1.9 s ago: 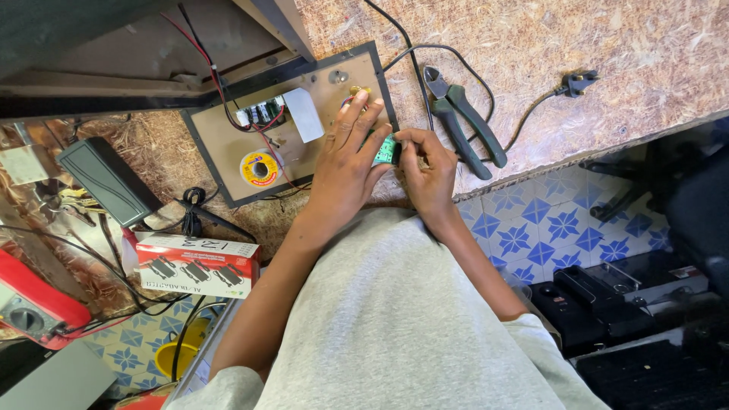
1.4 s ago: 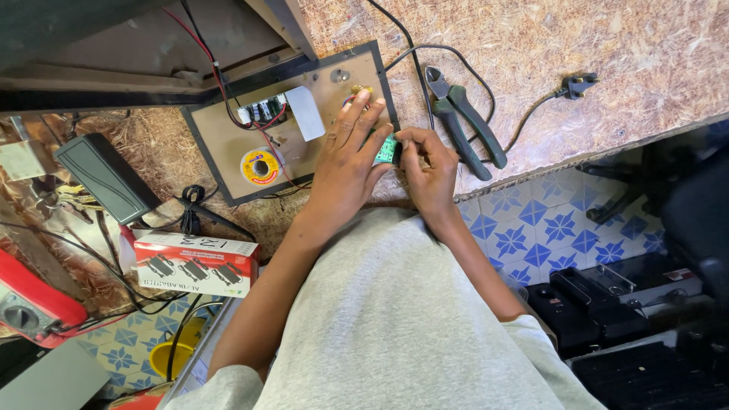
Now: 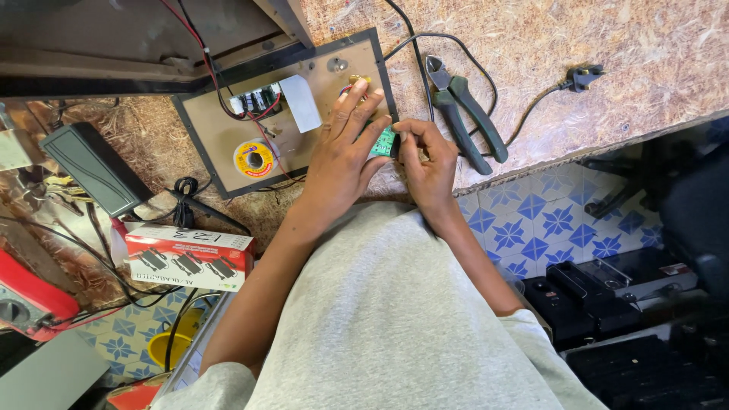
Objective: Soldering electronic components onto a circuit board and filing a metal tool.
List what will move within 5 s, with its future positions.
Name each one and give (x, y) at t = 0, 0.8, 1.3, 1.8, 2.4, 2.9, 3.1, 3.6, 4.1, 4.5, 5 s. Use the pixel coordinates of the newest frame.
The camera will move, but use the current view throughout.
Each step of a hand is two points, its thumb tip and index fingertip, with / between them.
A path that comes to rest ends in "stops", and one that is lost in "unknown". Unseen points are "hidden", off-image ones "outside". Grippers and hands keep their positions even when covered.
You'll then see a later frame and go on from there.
green circuit board: (382, 142) (381, 142) (386, 136) (368, 135) (362, 138) stops
soldering iron: hidden hidden hidden outside outside outside hidden outside (612, 287) (532, 210) (437, 204)
yellow solder wire spool: (253, 159) (253, 159) (253, 159) (253, 159) (253, 159) (253, 159) (253, 159) (253, 159) (253, 159) (235, 167) (366, 191)
left hand: (393, 159)/(389, 120) (394, 160)/(390, 122) (393, 161)/(389, 119) (321, 208)/(322, 185) outside outside outside outside/(512, 399) (280, 178)/(226, 150) (254, 185)/(222, 165) (387, 202)/(379, 178)
right hand: (407, 132)/(396, 126) (408, 134)/(397, 129) (431, 128)/(421, 113) (473, 63)/(465, 55) (510, 93)/(503, 82) (449, 121)/(436, 113) (360, 241)/(352, 216) (712, 371)/(536, 291) (638, 305)/(642, 242) (566, 201)/(547, 190) (404, 216)/(421, 202)

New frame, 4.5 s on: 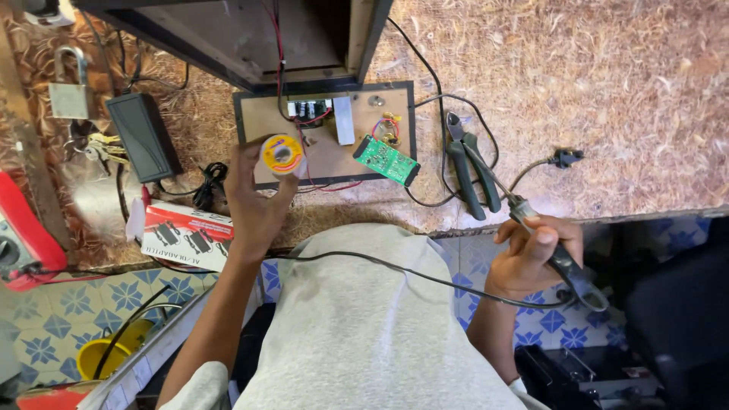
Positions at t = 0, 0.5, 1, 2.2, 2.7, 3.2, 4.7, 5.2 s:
soldering iron: (530, 222) (458, 202) (467, 183) (455, 211) (454, 211) (450, 216) (434, 219) (458, 220)
yellow solder wire spool: (281, 154) (385, 200) (385, 201) (380, 188) stops
left hand: (296, 170)/(278, 146) (404, 210)/(402, 188) (411, 212)/(401, 204) (387, 186)/(376, 180) stops
right hand: (553, 230)/(538, 225) (418, 222)/(436, 211) (434, 206)/(450, 200) (446, 225)/(439, 226) (444, 225)/(438, 225) (434, 236)/(426, 229) (419, 235)/(407, 236) (443, 234)/(439, 229)

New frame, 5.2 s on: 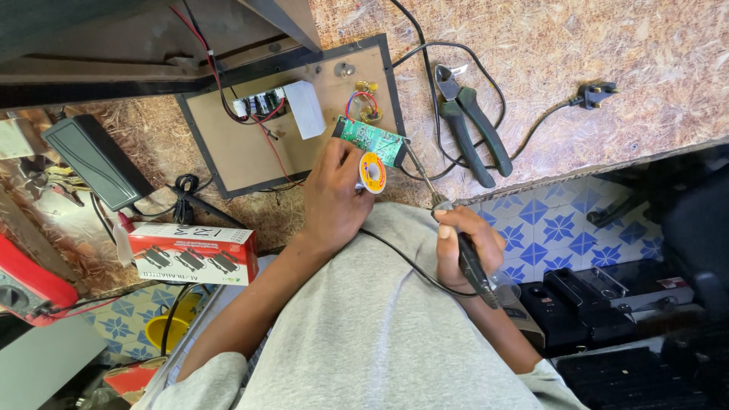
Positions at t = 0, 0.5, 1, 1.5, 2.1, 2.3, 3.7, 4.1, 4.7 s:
soldering iron: (450, 222) (448, 218) (442, 218) (467, 233) (487, 267) (500, 274) hidden (431, 213) (478, 269)
yellow solder wire spool: (371, 172) (372, 172) (373, 172) (355, 185) (129, 175) (139, 202) hidden hidden (175, 229)
left hand: (373, 170)/(362, 169) (373, 169)/(362, 170) (375, 173)/(363, 170) (374, 185)/(361, 168) (173, 155)/(135, 150) (184, 181)/(123, 161) unknown
right hand: (440, 226)/(435, 217) (447, 213)/(439, 206) (434, 217)/(425, 213) (463, 230)/(459, 210) (463, 282)/(475, 256) (475, 281)/(487, 263) outside unknown

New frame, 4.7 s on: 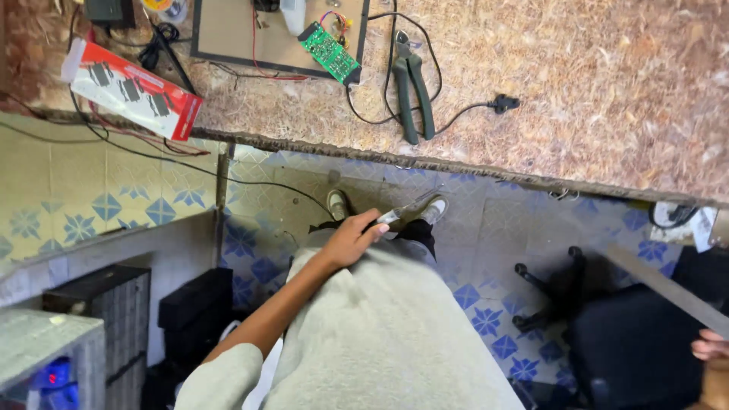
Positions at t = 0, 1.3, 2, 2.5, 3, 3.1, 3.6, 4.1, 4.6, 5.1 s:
soldering iron: (391, 216) (419, 200) (420, 197) (420, 195) (421, 197) (421, 197) (421, 198) (416, 198) (416, 197) (412, 202)
flat metal file: (672, 292) (447, 177) (460, 185) (447, 188) (453, 193) (448, 176) (454, 156) (457, 149) (460, 144) (460, 196)
left hand: (386, 227)/(383, 230) (422, 205)/(418, 207) (422, 202)/(418, 213) (422, 203)/(420, 211) (424, 203)/(417, 215) (426, 202)/(420, 212) (425, 204)/(421, 213) (423, 202)/(415, 210) (417, 203)/(410, 213) (412, 199)/(415, 211)
right hand: (711, 332)/(704, 331) (427, 224)/(440, 197) (436, 234)/(450, 210) (428, 236)/(439, 209) (435, 243)/(447, 217) (431, 226)/(442, 197) (436, 205)/(447, 177) (438, 197)/(450, 170) (444, 193)/(454, 165) (445, 242)/(455, 218)

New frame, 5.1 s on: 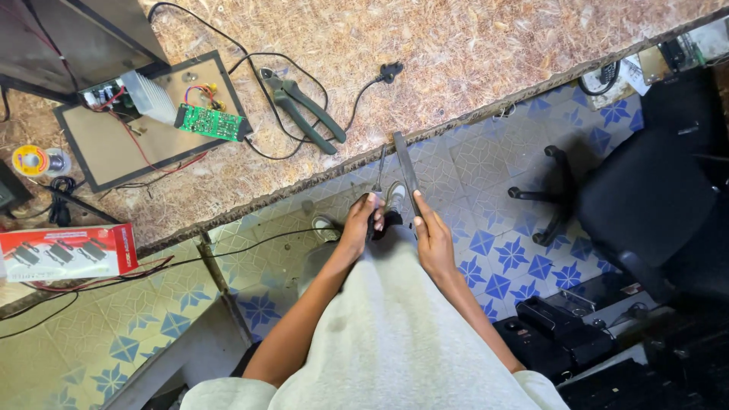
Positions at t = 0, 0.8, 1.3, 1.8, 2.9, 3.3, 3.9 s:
flat metal file: (408, 173) (389, 156) (387, 139) (383, 136) (401, 146) (385, 138) (401, 132)
right hand: (418, 219)/(414, 193) (398, 203)/(394, 176) (400, 187)/(395, 161) (402, 182)/(395, 158) (420, 192)/(411, 168) (408, 183)/(399, 160) (412, 182)/(407, 156)

